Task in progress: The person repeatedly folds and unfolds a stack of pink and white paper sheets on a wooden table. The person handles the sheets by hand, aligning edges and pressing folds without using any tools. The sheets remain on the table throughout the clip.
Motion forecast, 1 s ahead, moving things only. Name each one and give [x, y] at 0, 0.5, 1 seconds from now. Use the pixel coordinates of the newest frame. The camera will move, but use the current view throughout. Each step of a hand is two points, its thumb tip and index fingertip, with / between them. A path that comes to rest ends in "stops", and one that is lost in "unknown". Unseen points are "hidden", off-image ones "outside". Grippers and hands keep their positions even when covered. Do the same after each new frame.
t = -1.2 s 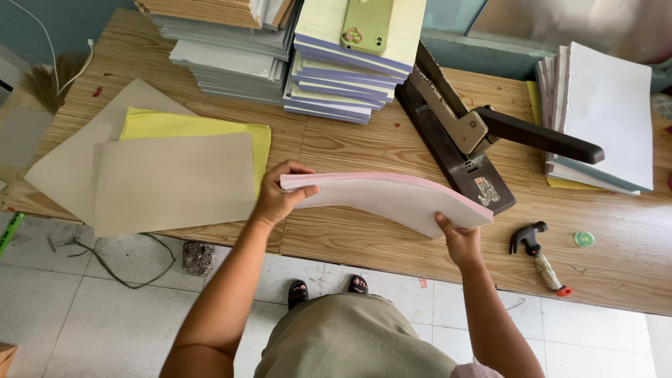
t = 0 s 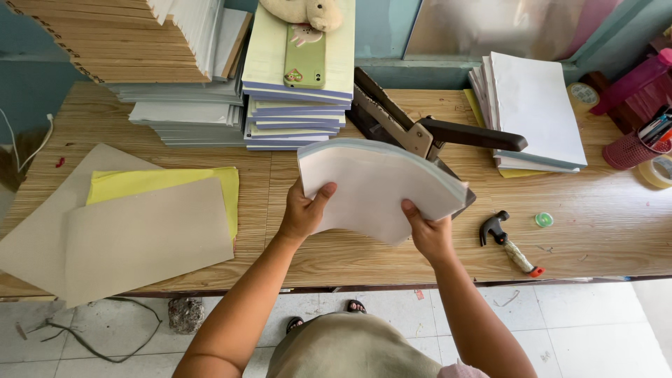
stack of pink and white paper sheets: [376, 189] [381, 197] [374, 203]
left hand: [338, 184]/[331, 180] [318, 195]/[318, 188] [316, 190]/[313, 182]

